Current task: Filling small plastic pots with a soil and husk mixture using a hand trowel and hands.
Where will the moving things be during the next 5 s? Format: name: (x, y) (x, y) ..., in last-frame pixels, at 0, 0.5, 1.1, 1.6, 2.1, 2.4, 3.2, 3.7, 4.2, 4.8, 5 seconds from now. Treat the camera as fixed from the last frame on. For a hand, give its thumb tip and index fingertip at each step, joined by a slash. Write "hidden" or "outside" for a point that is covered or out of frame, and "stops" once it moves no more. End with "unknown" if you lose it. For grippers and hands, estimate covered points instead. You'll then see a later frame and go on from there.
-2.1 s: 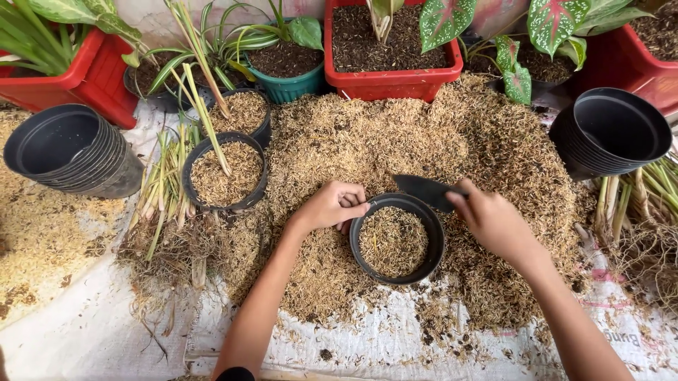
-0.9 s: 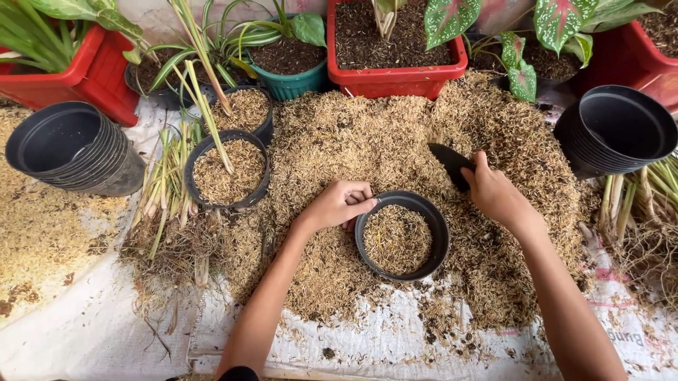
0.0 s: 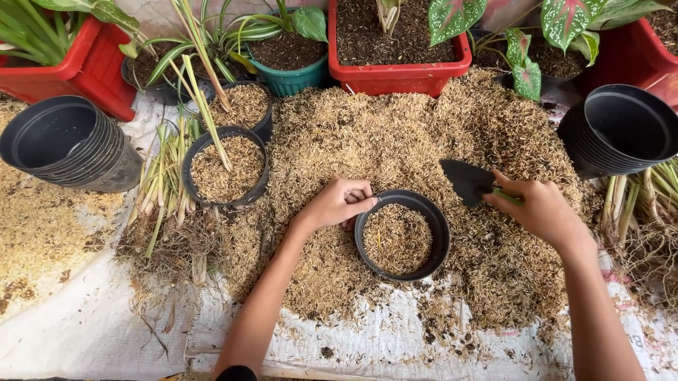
black hand trowel with green handle: (480, 187) (457, 177) (467, 168) (472, 173) (473, 171) (451, 197) (437, 225) (493, 172) (453, 208) (471, 203) (468, 202)
right hand: (486, 203)/(489, 185) (450, 195)/(457, 176) (472, 185)/(474, 177) (473, 189)/(476, 182) (478, 190)/(474, 192) (470, 220)/(461, 217) (460, 245)/(456, 226) (472, 210)/(464, 188) (439, 222)/(437, 208) (450, 207)/(456, 201) (447, 204)/(452, 200)

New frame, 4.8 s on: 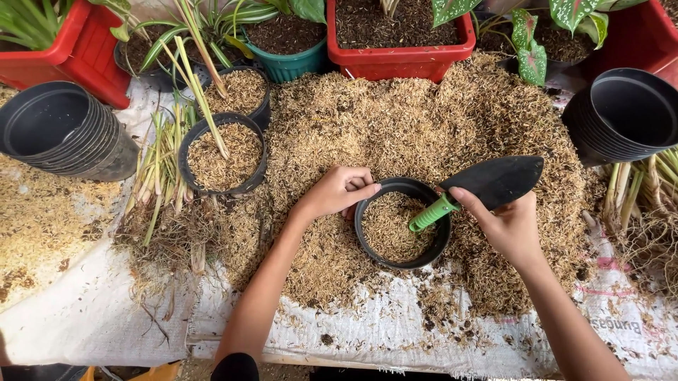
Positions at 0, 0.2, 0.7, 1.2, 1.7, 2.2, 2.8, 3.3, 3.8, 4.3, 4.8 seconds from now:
black hand trowel with green handle: (474, 190) (470, 190) (452, 200) (469, 185) (442, 202) (482, 191) (443, 206) (465, 190) (466, 192) (488, 149) (430, 169)
right hand: (452, 195)/(458, 189) (449, 191)/(454, 188) (426, 202)/(433, 194) (445, 185)/(452, 178) (420, 204)/(424, 199) (461, 188)/(463, 183) (426, 205)/(422, 200) (442, 183)/(440, 182) (441, 187)/(445, 185) (473, 147)/(482, 127) (422, 186)/(425, 160)

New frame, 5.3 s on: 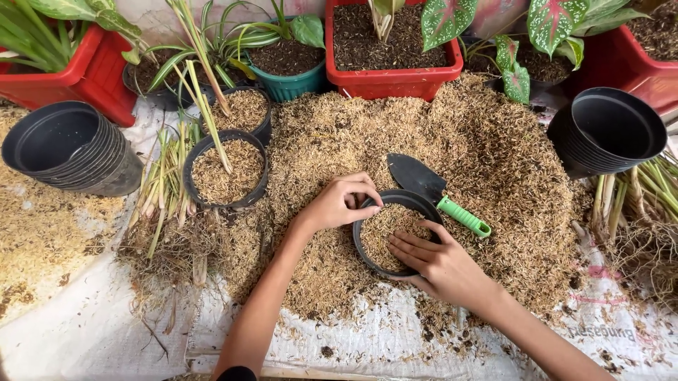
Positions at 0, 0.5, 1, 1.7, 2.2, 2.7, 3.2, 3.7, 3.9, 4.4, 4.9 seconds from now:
black hand trowel with green handle: (430, 190) (430, 190) (430, 190) (430, 190) (430, 190) (430, 190) (430, 190) (430, 190) (430, 190) (428, 189) (444, 187)
left hand: (374, 214)/(379, 207) (376, 212)/(379, 209) (374, 207)/(381, 206) (368, 205)/(379, 203) (368, 205)/(378, 203) (369, 206)/(378, 204) (370, 205)/(379, 206) (369, 205)/(380, 202) (368, 206)/(378, 204) (372, 201)/(383, 194) (364, 210)/(376, 189)
right hand: (393, 281)/(394, 255) (396, 285)/(399, 237) (384, 291)/(382, 239) (375, 287)/(385, 238) (380, 287)/(387, 224) (388, 287)/(403, 235) (384, 298)/(380, 234) (379, 293)/(382, 228) (380, 259)/(386, 228) (448, 203)/(453, 193) (467, 212)/(470, 200)

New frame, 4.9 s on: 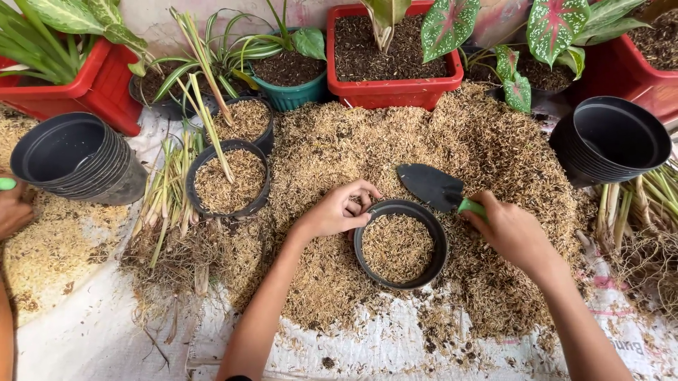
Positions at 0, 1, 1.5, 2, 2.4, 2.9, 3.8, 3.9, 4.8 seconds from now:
black hand trowel with green handle: (447, 196) (553, 201) (508, 197) (482, 193) (494, 183) (493, 204) (478, 182) (490, 188) (460, 190)
right hand: (470, 221)/(473, 209) (567, 217)/(574, 207) (522, 211)/(527, 201) (489, 209)/(497, 206) (510, 203)/(518, 192) (501, 222)/(510, 217) (491, 204)/(500, 198) (504, 210)/(511, 203) (467, 204)/(470, 203)

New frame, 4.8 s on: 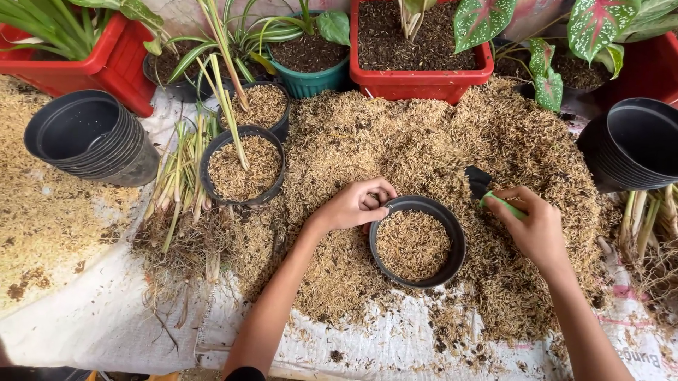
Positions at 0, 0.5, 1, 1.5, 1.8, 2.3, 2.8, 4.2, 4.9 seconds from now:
black hand trowel with green handle: (483, 189) (503, 188) (500, 187) (481, 206) (461, 231) (538, 189) (509, 208) (474, 207) (502, 223)
right hand: (489, 204)/(492, 203) (510, 206)/(517, 203) (507, 205)/(514, 201) (506, 231)/(503, 225) (487, 260)/(491, 244) (535, 223)/(528, 199) (449, 226)/(452, 198) (459, 202)/(467, 189) (493, 219)/(501, 201)

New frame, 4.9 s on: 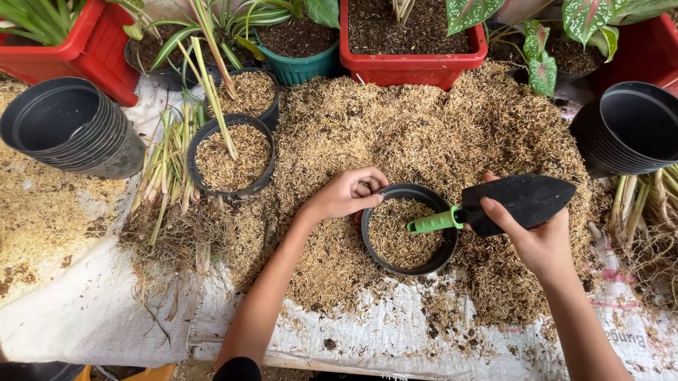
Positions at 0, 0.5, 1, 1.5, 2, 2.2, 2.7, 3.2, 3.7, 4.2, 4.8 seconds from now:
black hand trowel with green handle: (492, 210) (509, 216) (490, 211) (468, 204) (476, 188) (475, 200) (461, 198) (469, 199) (483, 204) (488, 208) (462, 209)
right hand: (483, 206)/(491, 187) (497, 214)/(501, 191) (477, 210)/(488, 196) (451, 200)/(455, 188) (463, 183)/(469, 171) (456, 197)/(465, 180) (447, 196)/(450, 184) (455, 199)/(459, 188) (472, 201)/(473, 178) (473, 205)/(475, 199) (446, 208)/(450, 197)

